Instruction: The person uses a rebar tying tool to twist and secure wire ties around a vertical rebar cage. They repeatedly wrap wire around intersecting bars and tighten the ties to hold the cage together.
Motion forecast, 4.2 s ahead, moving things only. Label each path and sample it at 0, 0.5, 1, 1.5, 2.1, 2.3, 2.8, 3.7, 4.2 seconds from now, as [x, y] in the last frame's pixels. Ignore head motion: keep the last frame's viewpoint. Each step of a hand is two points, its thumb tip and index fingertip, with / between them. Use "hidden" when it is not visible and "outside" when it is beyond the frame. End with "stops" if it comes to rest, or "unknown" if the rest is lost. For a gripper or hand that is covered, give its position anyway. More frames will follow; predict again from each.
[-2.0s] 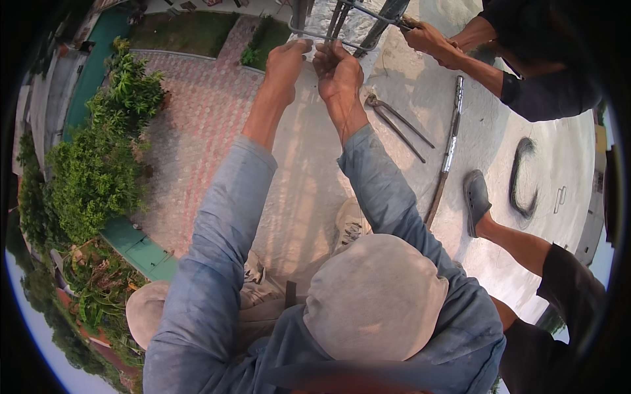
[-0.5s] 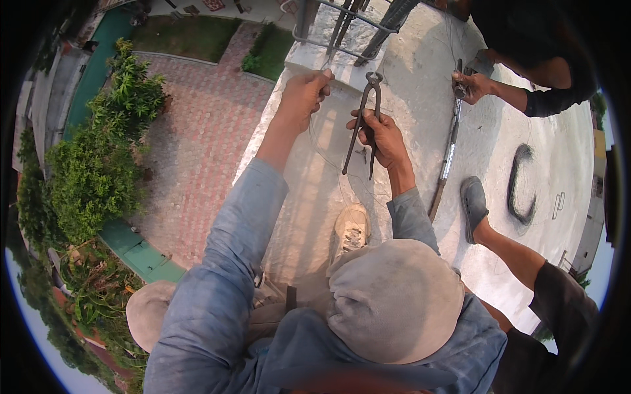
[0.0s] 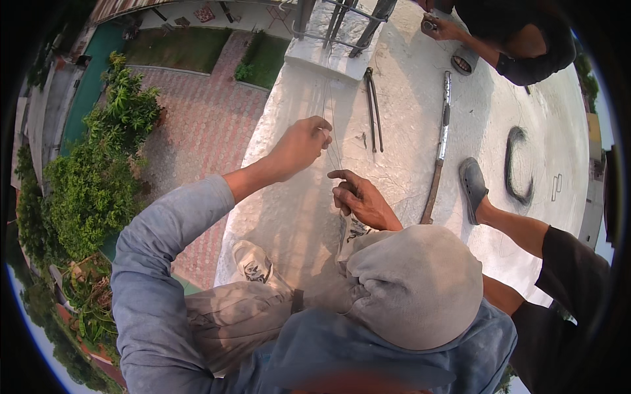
long-handled steel tying pincers: [374, 108] [374, 108] [374, 108] [374, 108] [374, 108] [374, 108] [386, 102] [354, 70] [333, 71]
length of thin tie wire: [332, 150] [373, 191] [404, 201] [407, 207] [370, 165] [361, 132] stops
left hand: [325, 128]/[325, 122] [360, 192]/[356, 188] [383, 201]/[380, 204] [394, 200]/[391, 203] [358, 203]/[357, 198] [352, 104]/[349, 98] [258, 20]/[285, 19] [245, 21]/[275, 19] [251, 19]/[280, 18]
right hand: [336, 190]/[332, 176] [379, 223]/[378, 218] [418, 233]/[415, 228] [396, 260]/[393, 244] [400, 230]/[398, 225] [398, 128]/[411, 114] [381, 119]/[388, 112] [369, 111]/[363, 86] [328, 96]/[332, 92]

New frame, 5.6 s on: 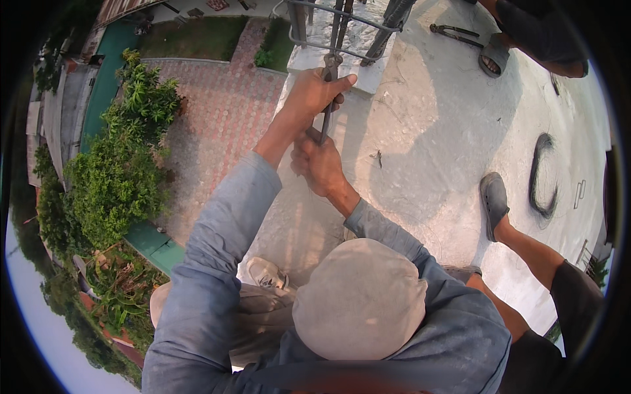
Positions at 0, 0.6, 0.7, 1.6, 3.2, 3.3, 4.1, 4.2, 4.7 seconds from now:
long-handled steel tying pincers: [327, 110] [333, 115] [330, 112] [325, 111] [291, 102] [292, 101] [275, 68] [277, 77] [310, 105]
length of thin tie wire: hidden hidden hidden [322, 171] hidden hidden hidden hidden [279, 195]
left hand: [348, 77]/[338, 92] [355, 76]/[353, 94] [354, 72]/[351, 90] [345, 69]/[349, 86] [329, 75]/[311, 79] [328, 74]/[311, 77] [298, 57]/[297, 48] [308, 72]/[300, 59] [335, 81]/[331, 90]
right hand: [299, 138]/[294, 144] [325, 138]/[315, 142] [314, 142]/[304, 145] [319, 135]/[301, 142] [253, 112]/[254, 112] [257, 117]/[259, 117] [225, 84]/[225, 82] [227, 87]/[226, 86] [284, 126]/[276, 131]

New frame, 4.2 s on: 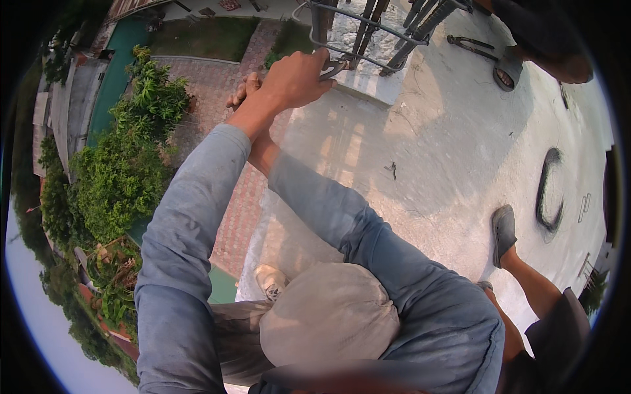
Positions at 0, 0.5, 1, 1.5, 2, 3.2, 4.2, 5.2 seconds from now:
long-handled steel tying pincers: [294, 83] [328, 114] [306, 91] [299, 90] [296, 99] [325, 114] [292, 84] [301, 102]
length of thin tie wire: hidden [293, 206] hidden hidden hidden [280, 198] hidden hidden
left hand: [326, 79]/[319, 65] [354, 90]/[349, 99] [320, 81]/[318, 80] [339, 88]/[323, 84] [346, 89]/[327, 97] [359, 105]/[336, 109] [331, 82]/[318, 68] [342, 92]/[331, 90]
right hand: [242, 90]/[240, 89] [301, 135]/[293, 139] [253, 125]/[251, 116] [260, 103]/[250, 98] [258, 100]/[257, 106] [292, 135]/[292, 139] [240, 92]/[240, 93] [260, 106]/[261, 107]

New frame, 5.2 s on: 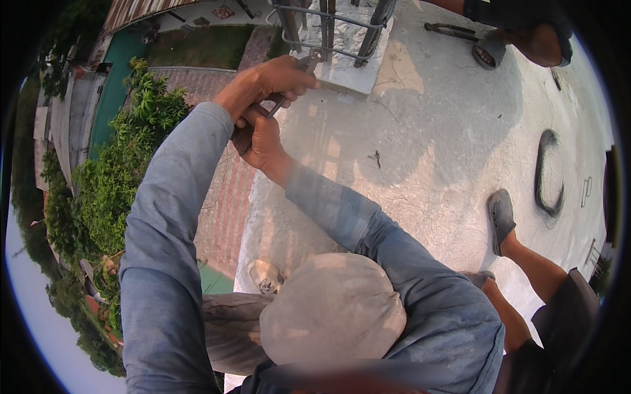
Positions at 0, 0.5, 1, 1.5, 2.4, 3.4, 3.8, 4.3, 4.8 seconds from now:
long-handled steel tying pincers: [280, 98] [318, 110] [383, 110] [403, 144] [401, 182] stops
length of thin tie wire: hidden hidden [331, 109] [339, 122] [306, 128] [279, 152] [284, 177] [214, 169] [219, 176]
left hand: [318, 86]/[307, 85] [319, 67]/[315, 81] [309, 35]/[318, 45] [307, 50]/[318, 56] [268, 43]/[283, 48] [211, 202]/[217, 198] [189, 207]/[196, 205] [182, 168]/[198, 177] [166, 143]/[180, 145]
right hand: [241, 104]/[241, 106] [321, 132]/[316, 131] [387, 148]/[381, 149] [398, 177]/[395, 173] [414, 182]/[413, 174] [396, 115]/[389, 120] [419, 156]/[418, 156] [248, 177]/[245, 170] [226, 187]/[220, 195]

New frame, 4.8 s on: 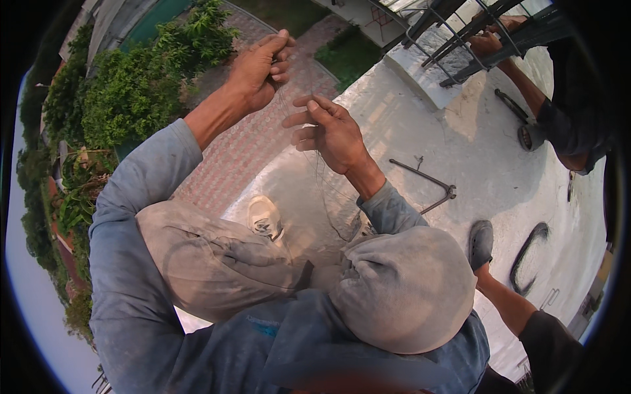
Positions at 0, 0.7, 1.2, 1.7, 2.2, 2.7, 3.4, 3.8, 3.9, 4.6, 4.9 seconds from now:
length of thin tie wire: [308, 91] [341, 77] [318, 109] [364, 104] [370, 80] [371, 88] [370, 108] [369, 112] [370, 112] [370, 137] [406, 120]
left hand: [285, 33]/[291, 44] [275, 46]/[278, 53] [274, 41]/[271, 40] [309, 65]/[317, 78] [327, 123]/[324, 135] [276, 51]/[282, 57] [329, 125]/[332, 131] [352, 144]/[346, 138] [359, 130]/[357, 137] [365, 133]/[362, 147] [405, 58]/[404, 58]
right hand: [312, 101]/[295, 106] [368, 87]/[356, 90] [324, 98]/[332, 90] [362, 62]/[347, 67] [380, 71]/[369, 70] [392, 125]/[383, 126] [444, 74]/[439, 78] [431, 78]/[427, 83] [424, 79]/[421, 84] [395, 106]/[385, 104] [416, 88]/[408, 91]

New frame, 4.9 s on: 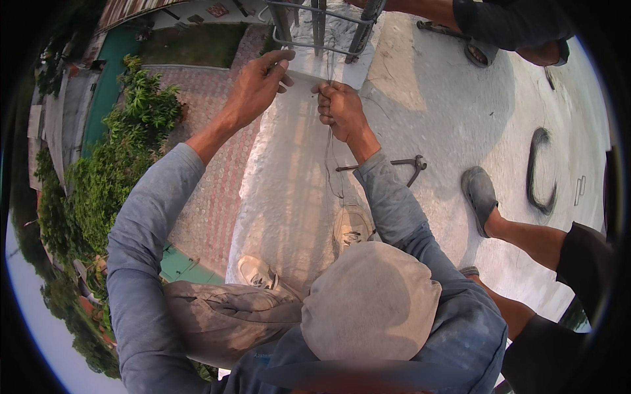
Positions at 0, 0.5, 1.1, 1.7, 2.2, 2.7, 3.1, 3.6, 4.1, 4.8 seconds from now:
length of thin tie wire: [329, 123] [342, 111] [338, 102] [315, 104] [315, 104] [306, 88] [315, 61] [316, 111] [302, 102] [313, 66]
left hand: [286, 67]/[290, 62] [307, 27]/[310, 29] [309, 30]/[310, 33] [314, 53]/[311, 53] [321, 53]/[318, 52] [321, 66]/[324, 61] [308, 61]/[309, 60] [325, 61]/[329, 62] [265, 26]/[284, 34] [271, 35]/[285, 46]
right hand: [321, 83]/[315, 91] [328, 62]/[330, 63] [337, 62]/[330, 70] [317, 72]/[309, 72] [331, 61]/[333, 63] [319, 53]/[321, 58] [324, 54]/[327, 54] [316, 62]/[325, 61] [312, 57]/[320, 58] [327, 57]/[316, 60]

